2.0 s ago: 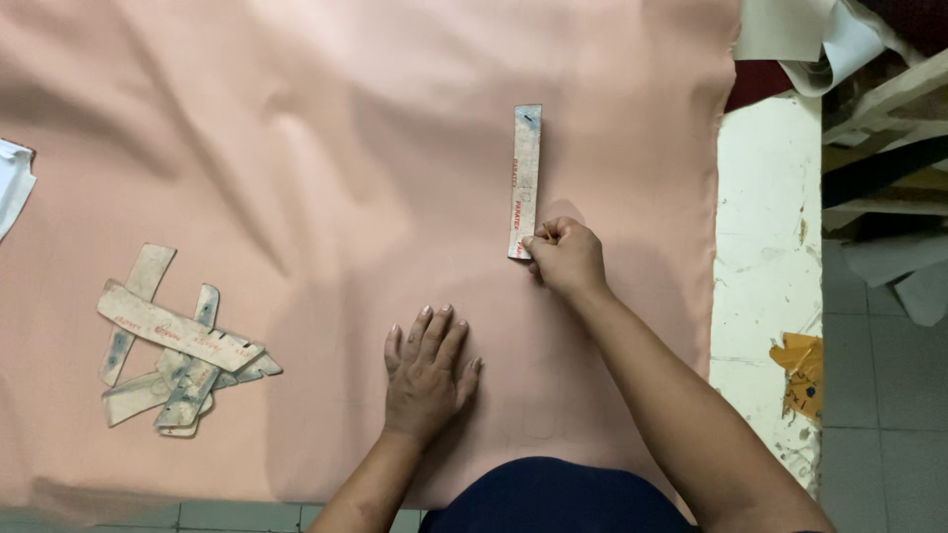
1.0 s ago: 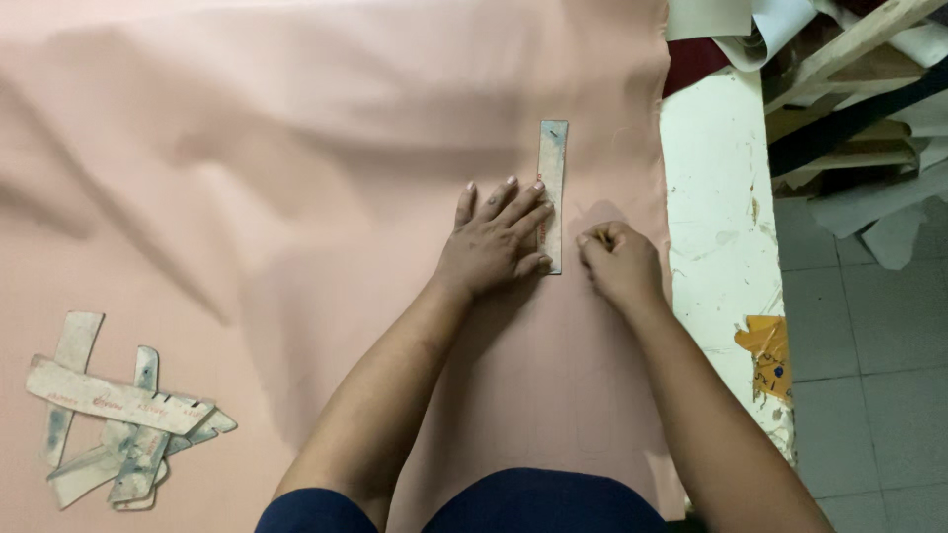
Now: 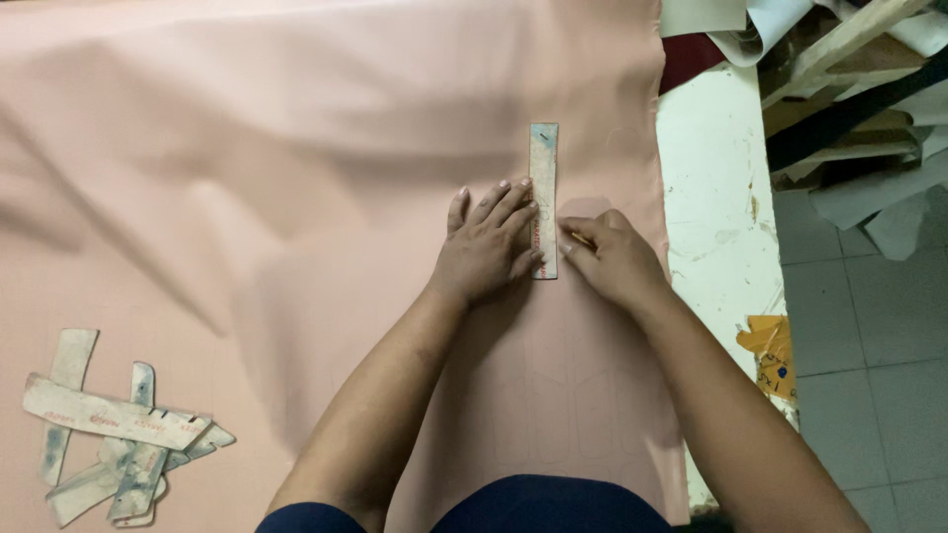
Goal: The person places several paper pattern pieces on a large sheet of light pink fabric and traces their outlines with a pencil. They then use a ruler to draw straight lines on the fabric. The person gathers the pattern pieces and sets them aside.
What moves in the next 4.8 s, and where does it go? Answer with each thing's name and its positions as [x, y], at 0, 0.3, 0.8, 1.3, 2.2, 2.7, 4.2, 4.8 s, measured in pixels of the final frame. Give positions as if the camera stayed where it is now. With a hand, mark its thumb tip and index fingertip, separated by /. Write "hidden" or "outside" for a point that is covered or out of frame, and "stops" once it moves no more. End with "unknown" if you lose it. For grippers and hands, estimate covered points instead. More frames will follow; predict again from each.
straight cardboard pattern strip: [544, 201] [542, 201] [540, 202] [535, 200] [527, 229] stops
bunch of cardboard pattern pieces: [129, 438] [129, 438] [129, 438] [129, 438] [131, 407] [147, 388] [235, 373] [284, 354]
thin gold marking pencil: [581, 238] [578, 216] [573, 178] [557, 211] hidden hidden hidden hidden
left hand: [539, 253]/[531, 204] [540, 255]/[533, 205] [539, 257]/[528, 208] [404, 395]/[377, 356] [200, 427]/[108, 413] [193, 431]/[121, 415] [178, 458]/[192, 422] [149, 411]/[136, 389]
right hand: [562, 245]/[562, 221] [552, 201]/[559, 157] [553, 206]/[562, 153] [525, 232]/[558, 186] [550, 347]/[570, 297] [548, 352]/[569, 311] [249, 445]/[276, 424] [223, 416]/[243, 406]

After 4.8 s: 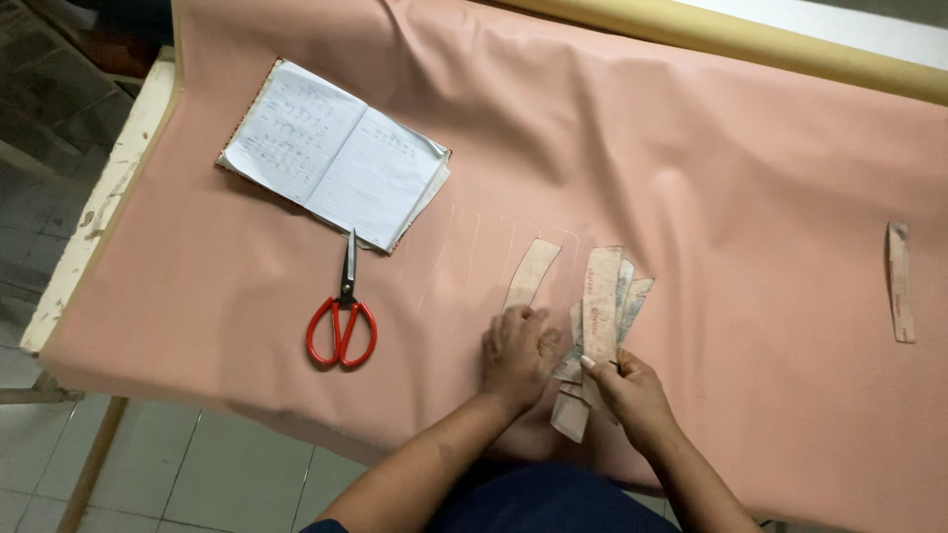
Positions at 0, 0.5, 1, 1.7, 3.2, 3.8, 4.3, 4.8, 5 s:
bunch of cardboard pattern pieces: [603, 332] [603, 356] [568, 333] [457, 215] [458, 276] [458, 276] [458, 276] hidden hidden
red-handled scissors: [344, 305] [344, 305] [344, 305] [359, 314] [275, 207] [380, 252] [372, 250] hidden hidden
open notebook: [335, 155] [335, 155] [335, 155] [335, 155] [351, 243] [366, 272] [376, 270] hidden hidden
pink fabric sheet with yellow backing: [570, 252] [570, 252] [570, 252] [570, 252] [570, 252] [495, 201] [484, 171] [541, 264] [552, 270]
thin gold marking pencil: hidden hidden hidden hidden [496, 110] outside hidden hidden hidden
left hand: [553, 335]/[541, 315] [511, 325]/[506, 304] [542, 374]/[543, 376] [383, 311]/[367, 301] [315, 208]/[288, 206] [385, 264]/[364, 246] [369, 255]/[356, 241] [318, 227]/[302, 213] [308, 213]/[290, 199]
right hand: [587, 361]/[583, 361] [598, 391]/[590, 377] [556, 368]/[549, 361] [426, 223]/[444, 231] [476, 123]/[498, 116] [513, 27]/[541, 10] [540, 4]/outside [577, 288]/[572, 270] [643, 242]/[676, 232]

